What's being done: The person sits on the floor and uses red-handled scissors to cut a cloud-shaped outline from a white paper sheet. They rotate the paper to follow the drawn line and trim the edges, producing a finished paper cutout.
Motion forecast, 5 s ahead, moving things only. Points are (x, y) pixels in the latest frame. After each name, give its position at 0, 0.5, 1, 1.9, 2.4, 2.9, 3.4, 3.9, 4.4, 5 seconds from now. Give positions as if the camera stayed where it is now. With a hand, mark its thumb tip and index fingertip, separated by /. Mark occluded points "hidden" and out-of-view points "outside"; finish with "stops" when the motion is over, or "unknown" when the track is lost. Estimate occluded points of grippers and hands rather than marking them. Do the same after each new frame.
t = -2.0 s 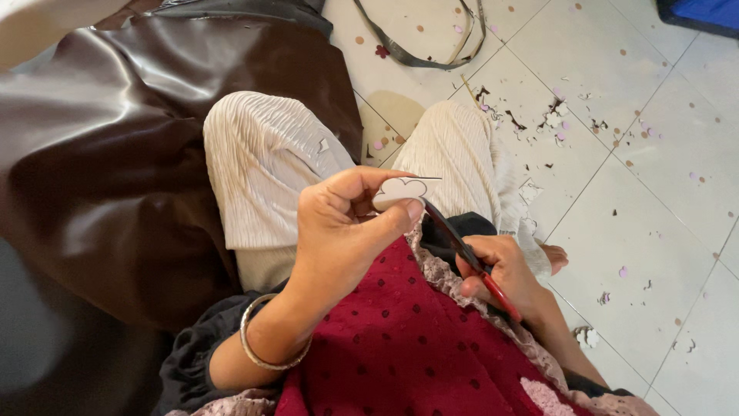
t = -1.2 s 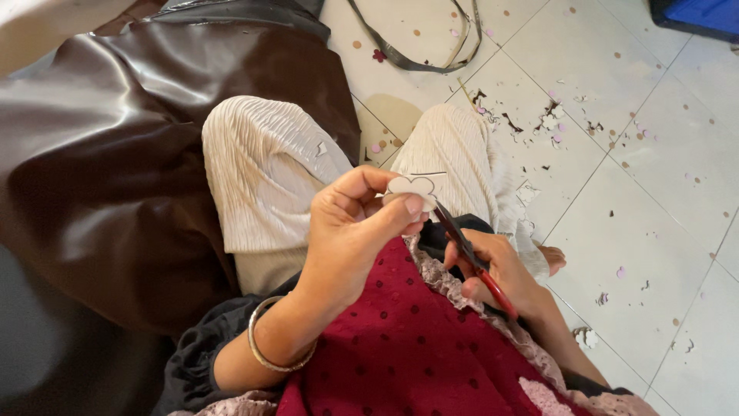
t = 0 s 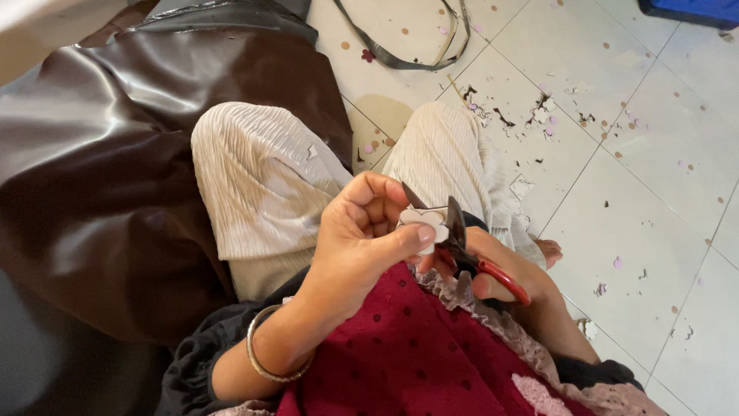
red-handled scissors: (457, 247) (449, 240) (447, 238) (446, 242) (454, 245) (460, 247) (448, 243) (452, 249) (445, 244) (441, 244)
white cloud-shaped paper cutout: (424, 225) (425, 220) (431, 221) (433, 224) (432, 232) (429, 234) (415, 211) (413, 221) (408, 210) (411, 210)
left hand: (424, 231)/(404, 203) (428, 220)/(416, 214) (427, 222)/(419, 227) (427, 227)/(420, 229) (428, 233)/(421, 233) (427, 234)/(420, 234) (425, 220)/(419, 210) (429, 230)/(420, 227) (425, 220)/(419, 213) (425, 219)/(422, 216)
right hand: (492, 284)/(432, 274) (482, 282)/(424, 259) (479, 281)/(414, 251) (476, 284)/(414, 246) (481, 285)/(436, 258) (490, 284)/(453, 263) (469, 276)/(439, 259) (470, 290)/(439, 259) (466, 285)/(435, 261) (463, 284)/(421, 255)

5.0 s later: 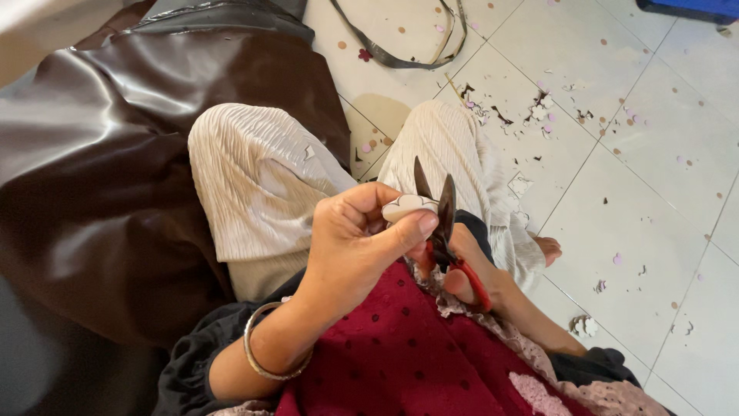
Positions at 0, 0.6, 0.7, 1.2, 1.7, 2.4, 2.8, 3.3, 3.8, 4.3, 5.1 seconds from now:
red-handled scissors: (440, 243) (443, 242) (442, 241) (446, 240) (444, 240) (438, 235) (442, 239) (453, 240) (461, 241) (461, 220) (454, 235)
white cloud-shaped paper cutout: (410, 209) (402, 206) (407, 206) (403, 201) (403, 204) (403, 191) (409, 200) (406, 203) (407, 207) (404, 202) (405, 195)
left hand: (424, 218)/(421, 215) (418, 218)/(413, 211) (418, 214)/(413, 207) (415, 213)/(408, 209) (416, 214)/(406, 220) (422, 207)/(419, 205) (427, 216)/(424, 215) (423, 217)/(416, 222) (419, 208)/(400, 228) (408, 210)/(409, 214) (409, 204)/(402, 201)
right hand: (462, 283)/(420, 254) (469, 285)/(442, 270) (468, 282)/(439, 267) (470, 281)/(448, 263) (468, 283)/(446, 262) (459, 276)/(423, 256) (463, 277)/(423, 252) (474, 279)/(451, 253) (478, 280)/(454, 250) (446, 285)/(451, 205) (466, 272)/(453, 251)

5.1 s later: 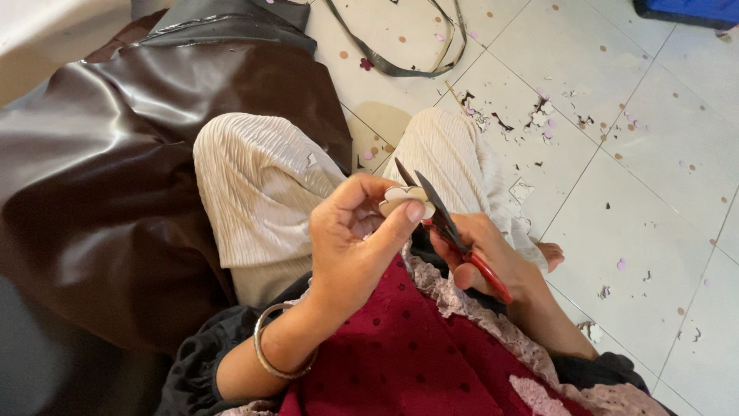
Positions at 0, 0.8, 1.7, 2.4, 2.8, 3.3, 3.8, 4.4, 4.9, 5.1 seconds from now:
red-handled scissors: (456, 240) (442, 239) (445, 238) (476, 188) (477, 185) (472, 189) (475, 196) (465, 204) (448, 241) (447, 242)
white cloud-shaped paper cutout: (406, 201) (413, 206) (415, 208) (425, 205) (415, 206) (421, 207) (416, 208) (397, 179) (390, 162) (391, 164)
left hand: (410, 210)/(404, 207) (415, 213)/(406, 211) (416, 214)/(406, 215) (413, 210)/(413, 196) (403, 192)/(402, 186) (402, 201)/(404, 184) (406, 197)/(409, 194) (382, 182)/(382, 178) (381, 174)/(370, 164) (385, 179)/(372, 166)
right hand: (469, 278)/(456, 257) (474, 280)/(438, 265) (477, 278)/(449, 269) (438, 214)/(437, 204) (444, 209)/(438, 198) (439, 213)/(435, 214) (443, 219)/(436, 219) (449, 233)/(439, 229) (435, 272)/(442, 264) (432, 271)/(441, 264)

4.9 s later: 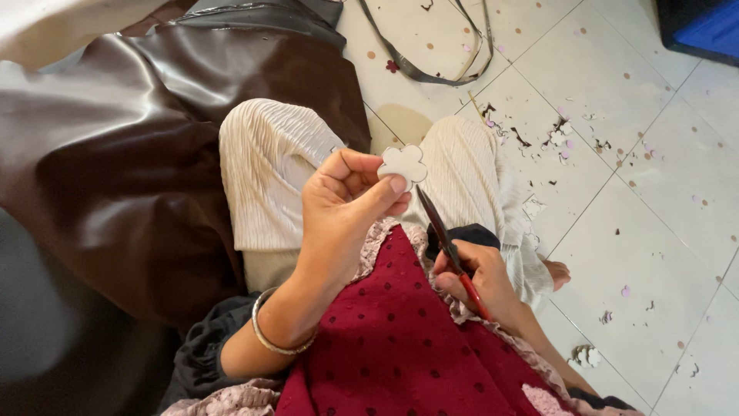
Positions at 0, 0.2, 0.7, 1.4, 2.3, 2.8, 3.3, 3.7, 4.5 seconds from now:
red-handled scissors: (450, 252) (450, 253) (449, 255) (451, 262) (454, 264) (466, 263) (469, 268) (473, 273) (478, 273)
white cloud-shaped paper cutout: (403, 166) (404, 168) (403, 171) (409, 180) (408, 184) (404, 181) (409, 188) (411, 192) (412, 198)
left hand: (393, 177)/(383, 167) (396, 182)/(385, 169) (401, 190)/(382, 163) (410, 199)/(388, 154) (408, 202)/(391, 171) (397, 193)/(396, 175) (403, 199)/(401, 182) (405, 201)/(404, 184) (405, 205)/(406, 189)
right hand: (435, 281)/(443, 274) (431, 280)/(441, 274) (431, 282)/(441, 278) (433, 289)/(445, 279) (433, 292)/(460, 284) (453, 299)/(461, 283) (452, 300)/(464, 286) (453, 302)/(465, 287) (460, 309)/(483, 295)

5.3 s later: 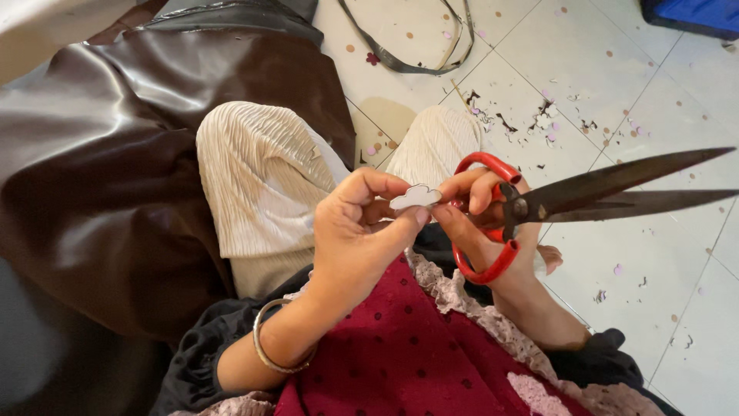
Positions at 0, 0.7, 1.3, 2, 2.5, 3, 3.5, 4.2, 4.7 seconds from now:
red-handled scissors: (522, 208) (505, 222) (497, 188) (453, 245) (455, 247) (479, 233) (488, 232) (488, 227) (472, 229)
white cloud-shaped paper cutout: (416, 198) (410, 194) (387, 177) (385, 174) (386, 173) (392, 187) stops
left hand: (419, 211)/(410, 191) (417, 201)/(421, 201) (392, 184)/(397, 181) (390, 183)/(392, 169) (394, 184)/(399, 171) (397, 196)/(403, 192) (400, 199)/(399, 202) (400, 195)/(405, 198) (396, 194)/(403, 195)
right hand: (441, 212)/(476, 202) (441, 204)/(473, 202) (481, 221)/(460, 212) (447, 271)/(444, 275) (448, 274)/(445, 275) (458, 265)/(483, 247) (460, 258)/(513, 249) (459, 254)/(516, 242) (446, 259)/(480, 240)

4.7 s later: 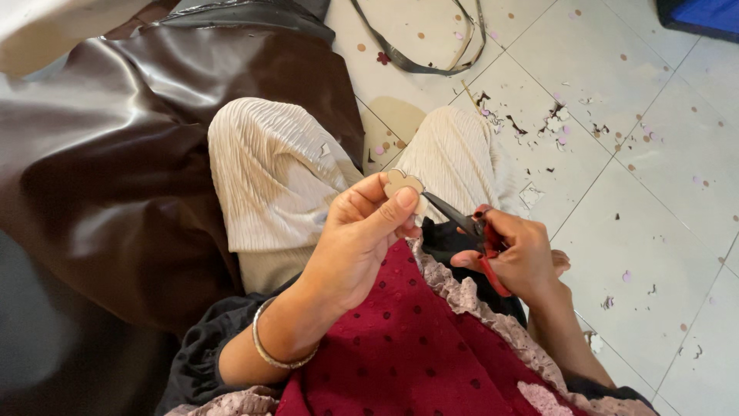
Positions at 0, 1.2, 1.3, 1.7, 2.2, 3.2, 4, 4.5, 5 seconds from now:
red-handled scissors: (478, 231) (478, 252) (478, 255) (480, 265) (478, 261) (529, 216) (495, 194) (550, 236) (605, 375)
white cloud-shaped paper cutout: (403, 186) (411, 205) (411, 209) (410, 220) (412, 213) (443, 226) (422, 214) (501, 228) hidden
left hand: (403, 194)/(410, 196) (416, 215)/(419, 202) (417, 219)/(417, 205) (426, 225)/(414, 213) (413, 221)/(415, 213) (431, 230)/(434, 198) (402, 204)/(406, 198) (302, 212)/(315, 198) (282, 207)/(292, 196)
right hand: (451, 261)/(486, 243) (458, 283)/(466, 263) (460, 290)/(465, 267) (468, 305)/(465, 278) (459, 298)/(466, 270) (466, 241)/(489, 228) (446, 214)/(463, 211) (510, 234)/(525, 236) (591, 364)/(596, 361)

